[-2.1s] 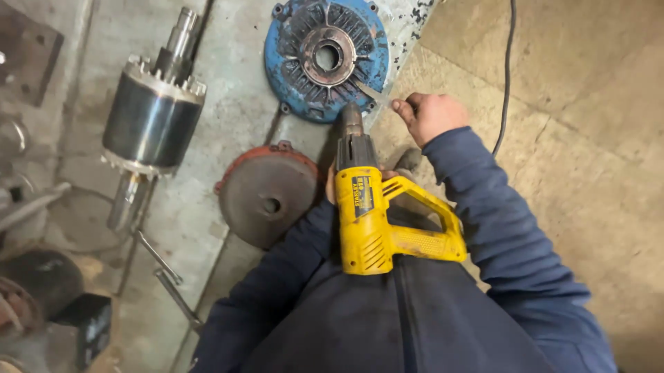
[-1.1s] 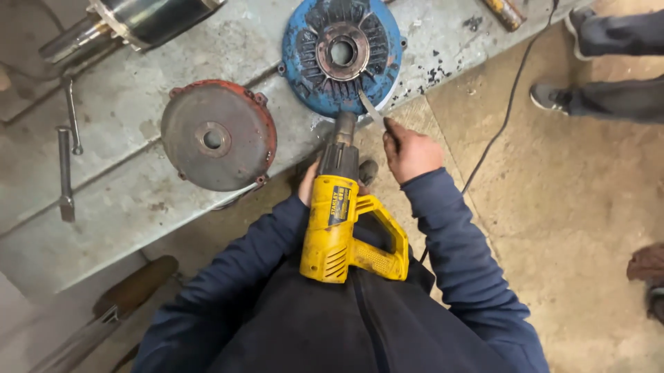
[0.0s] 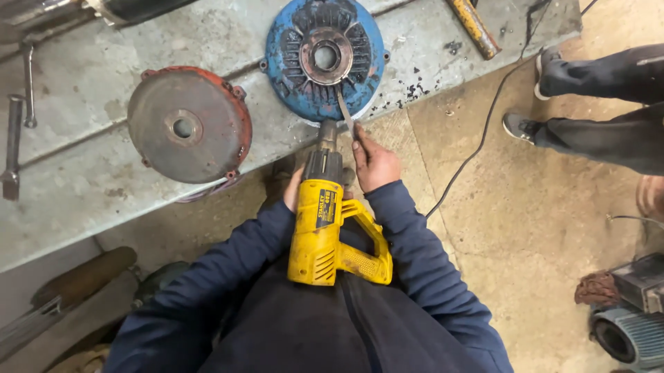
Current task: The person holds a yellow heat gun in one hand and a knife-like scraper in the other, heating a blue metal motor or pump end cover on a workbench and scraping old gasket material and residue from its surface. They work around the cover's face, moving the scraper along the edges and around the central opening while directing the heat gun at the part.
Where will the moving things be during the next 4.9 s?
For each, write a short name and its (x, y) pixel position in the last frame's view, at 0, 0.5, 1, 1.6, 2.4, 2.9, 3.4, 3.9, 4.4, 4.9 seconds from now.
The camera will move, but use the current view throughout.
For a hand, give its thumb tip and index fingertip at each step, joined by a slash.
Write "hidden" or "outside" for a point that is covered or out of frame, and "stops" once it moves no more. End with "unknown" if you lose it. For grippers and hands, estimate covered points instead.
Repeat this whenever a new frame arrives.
knife-like metal scraper: (350, 121) (356, 119) (359, 123) (369, 127) (369, 118) (367, 118) (368, 120) stops
left hand: (305, 162)/(342, 171) (305, 163)/(344, 181) (312, 165)/(347, 174) (306, 161)/(343, 176) (307, 161)/(346, 183) (303, 166)/(342, 183) (306, 169)/(344, 183) (306, 169)/(345, 186) (306, 172)/(347, 190) (307, 177)/(350, 191)
right hand: (355, 145)/(355, 128) (364, 140)/(363, 128) (366, 138)/(365, 127) (374, 142)/(375, 125) (374, 132)/(373, 120) (383, 134)/(378, 123) (381, 132)/(377, 118) (385, 136)/(380, 122) (386, 132)/(380, 118) (392, 136)/(380, 123)

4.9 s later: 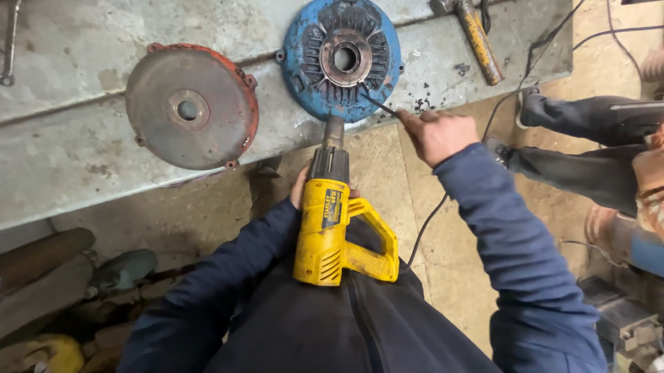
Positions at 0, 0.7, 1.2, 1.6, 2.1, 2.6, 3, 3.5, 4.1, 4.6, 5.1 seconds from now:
yellow heat gun: (326, 214) (333, 219) (333, 212) (305, 206) (295, 205) (281, 215) (274, 216) (279, 213) (279, 214) (287, 216) (298, 207)
knife-like metal scraper: (392, 112) (386, 136) (381, 135) (374, 137) (368, 149) (362, 161) (361, 156) (363, 157) (363, 163) (371, 160) (391, 161)
left hand: (310, 162)/(352, 182) (318, 164)/(353, 180) (326, 155)/(359, 177) (317, 146)/(344, 182) (307, 150)/(332, 178) (298, 156)/(315, 189) (292, 161)/(312, 192) (292, 155)/(314, 194) (293, 156)/(316, 198) (295, 155)/(323, 198) (303, 150)/(333, 189)
right hand: (410, 132)/(399, 117) (401, 142)/(396, 128) (394, 150)/(390, 135) (383, 156)/(384, 139) (369, 183)/(375, 157) (362, 184)/(368, 168) (357, 181)/(366, 172) (361, 185)/(368, 168) (362, 182)/(366, 167) (373, 177)/(372, 171) (392, 174)/(390, 158)

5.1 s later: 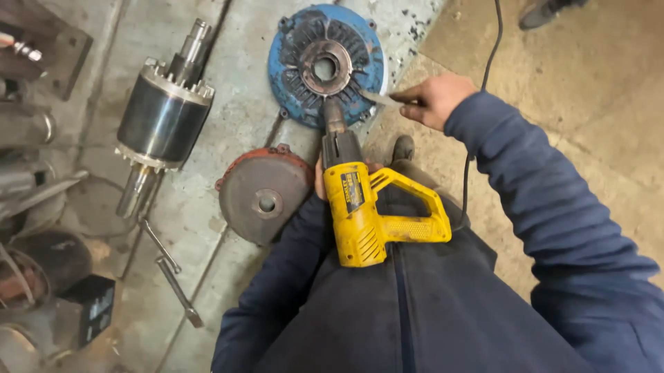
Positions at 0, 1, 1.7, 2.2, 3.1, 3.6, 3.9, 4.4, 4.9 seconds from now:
yellow heat gun: (351, 198) (375, 186) (365, 189) (359, 190) (354, 193) (359, 192) (360, 190) (376, 194) (374, 186)
knife-like metal scraper: (391, 102) (386, 79) (392, 98) (393, 107) (391, 104) (404, 104) (389, 99) (369, 98) (374, 85)
left hand: (322, 150)/(370, 162) (334, 148)/(382, 148) (323, 138)/(372, 149) (326, 140)/(375, 154) (319, 140)/(370, 153) (321, 138)/(370, 153) (325, 140)/(372, 154) (345, 141)/(384, 148) (341, 143)/(382, 146)
right hand: (400, 113)/(390, 99) (396, 100)/(390, 84) (398, 115)/(396, 94) (398, 124)/(396, 104) (400, 117)/(396, 98) (412, 121)/(407, 100) (404, 117)/(397, 97) (397, 113)/(380, 90) (390, 104)/(376, 87)

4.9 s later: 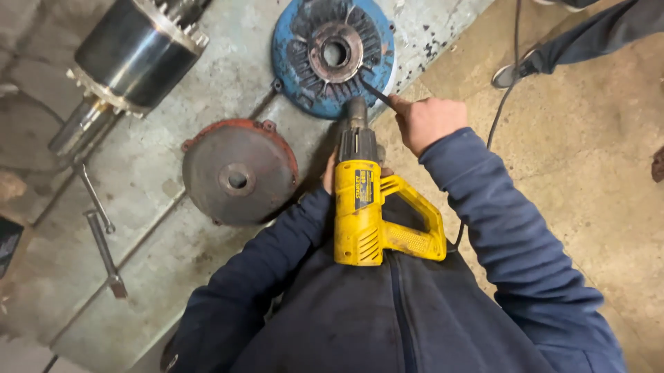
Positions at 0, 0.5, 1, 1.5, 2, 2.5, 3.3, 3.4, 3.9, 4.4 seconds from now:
yellow heat gun: (358, 196) (357, 200) (353, 201) (363, 198) (351, 192) (338, 196) (330, 197) stops
knife-like metal scraper: (385, 98) (376, 110) (371, 110) (388, 111) (380, 102) (372, 105) (372, 104) (360, 100) stops
left hand: (334, 149)/(373, 159) (338, 143)/(377, 149) (336, 141)/(378, 157) (328, 144)/(373, 158) (328, 147)/(372, 162) (324, 146)/(367, 163) (317, 146)/(358, 165) stops
right hand: (397, 119)/(386, 101) (395, 123)/(384, 107) (392, 125)/(382, 111) (401, 130)/(394, 112) (392, 120)/(384, 104) (382, 121)/(374, 103) (380, 125)/(376, 103) (377, 124)/(372, 102) (375, 140)/(374, 107) (375, 130)/(372, 107)

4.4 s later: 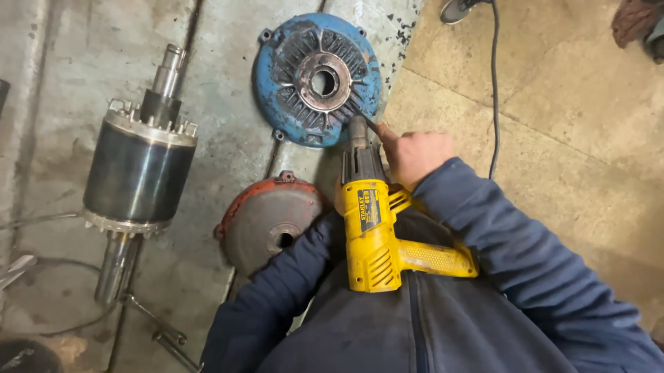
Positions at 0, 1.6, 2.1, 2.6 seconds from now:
knife-like metal scraper: (371, 124) (389, 116) (380, 109) (381, 110)
right hand: (394, 147)/(383, 122) (412, 136)/(390, 111) (406, 134)/(391, 108) (405, 140)/(394, 110)

